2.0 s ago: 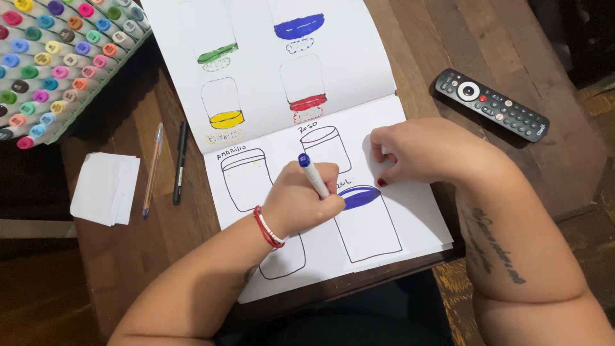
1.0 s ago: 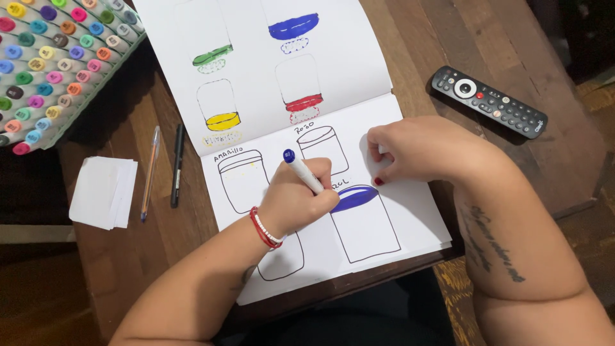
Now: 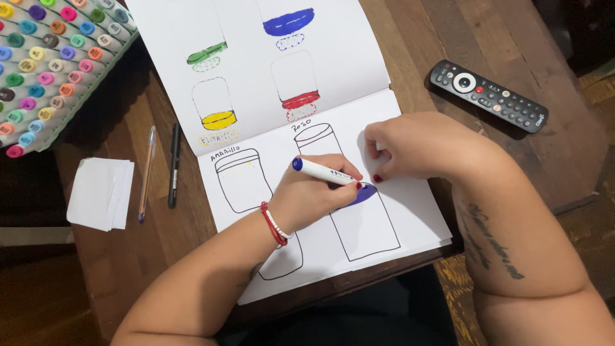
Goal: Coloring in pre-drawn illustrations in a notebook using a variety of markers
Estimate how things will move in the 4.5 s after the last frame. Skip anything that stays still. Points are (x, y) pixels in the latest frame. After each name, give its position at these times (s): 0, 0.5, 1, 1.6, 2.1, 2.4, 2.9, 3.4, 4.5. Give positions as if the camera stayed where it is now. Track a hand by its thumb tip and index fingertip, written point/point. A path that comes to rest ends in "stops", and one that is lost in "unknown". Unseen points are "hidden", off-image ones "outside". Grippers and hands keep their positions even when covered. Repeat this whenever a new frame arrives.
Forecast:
white marker with blue ends: (327, 173) (319, 170) (313, 165) (307, 166) (314, 166) (314, 162) (306, 162) (302, 171) (298, 178)
left hand: (355, 188)/(358, 183) (351, 187)/(349, 184) (342, 190)/(340, 189) (340, 184)/(335, 184) (344, 182)/(339, 183) (338, 185)/(331, 187) (334, 183)/(330, 184) (331, 186)/(330, 186) (325, 195)/(325, 192)

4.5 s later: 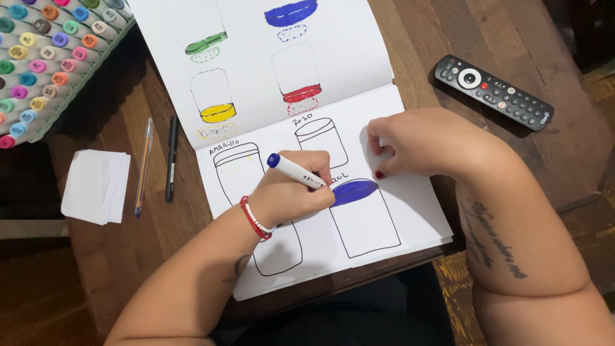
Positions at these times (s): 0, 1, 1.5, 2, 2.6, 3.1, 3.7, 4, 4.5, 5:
white marker with blue ends: (299, 173) (299, 171) (301, 170) (306, 172) (312, 173) (321, 174) (328, 179) (325, 178) (318, 177) (315, 175)
left hand: (325, 190)/(326, 187) (326, 189)/(326, 186) (333, 185)/(332, 183) (338, 180)/(337, 177) (345, 178)/(344, 175) (354, 179)/(356, 177) (359, 182)/(362, 178) (358, 182)/(360, 179) (351, 179)/(352, 175) (349, 178)/(348, 176)

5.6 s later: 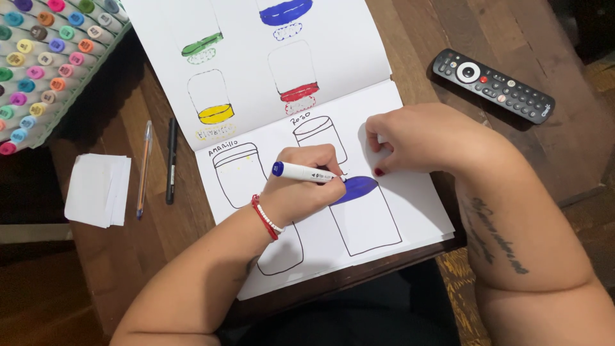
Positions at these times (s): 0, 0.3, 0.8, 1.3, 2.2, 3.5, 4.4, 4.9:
white marker with blue ends: (307, 173) (304, 172) (302, 168) (308, 170) (297, 166) (309, 172) (298, 146) (305, 143)
left hand: (338, 178)/(338, 177) (335, 180)/(334, 179) (336, 175)/(338, 170) (341, 172)/(341, 169) (325, 168)/(326, 166) (340, 175)/(340, 175) (331, 147)/(327, 138) (325, 150)/(320, 133)
right hand: (381, 174)/(379, 154) (380, 175)/(379, 156) (380, 175)/(378, 155) (380, 176)/(379, 156) (383, 175)/(379, 155) (380, 178)/(378, 156) (329, 170)/(315, 137) (334, 152)/(299, 90)

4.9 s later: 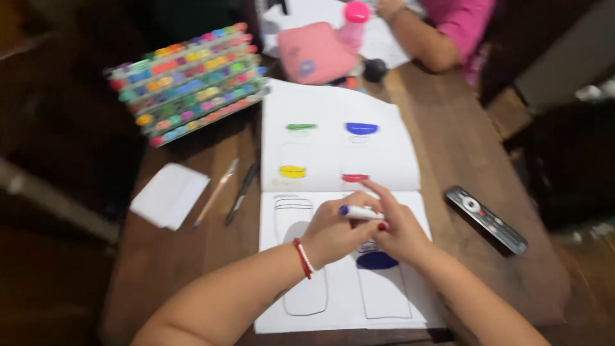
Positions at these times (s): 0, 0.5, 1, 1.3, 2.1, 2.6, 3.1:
white marker with blue ends: (362, 212) (98, 78) (117, 48) (134, 58) (123, 69) stops
white marker with red ends: (119, 86) (119, 86) (119, 86) (119, 86) (119, 86) (126, 83) (230, 172)
left hand: (382, 220)/(380, 207) (91, 78)/(104, 69) (122, 50)/(126, 50) (139, 65)/(140, 48) (70, 71)/(54, 42) (129, 90)/(126, 85) (216, 160)/(209, 156)
right hand: (373, 229)/(364, 177) (358, 219)/(352, 224) (363, 213)/(360, 219) (363, 215)/(358, 221) stops

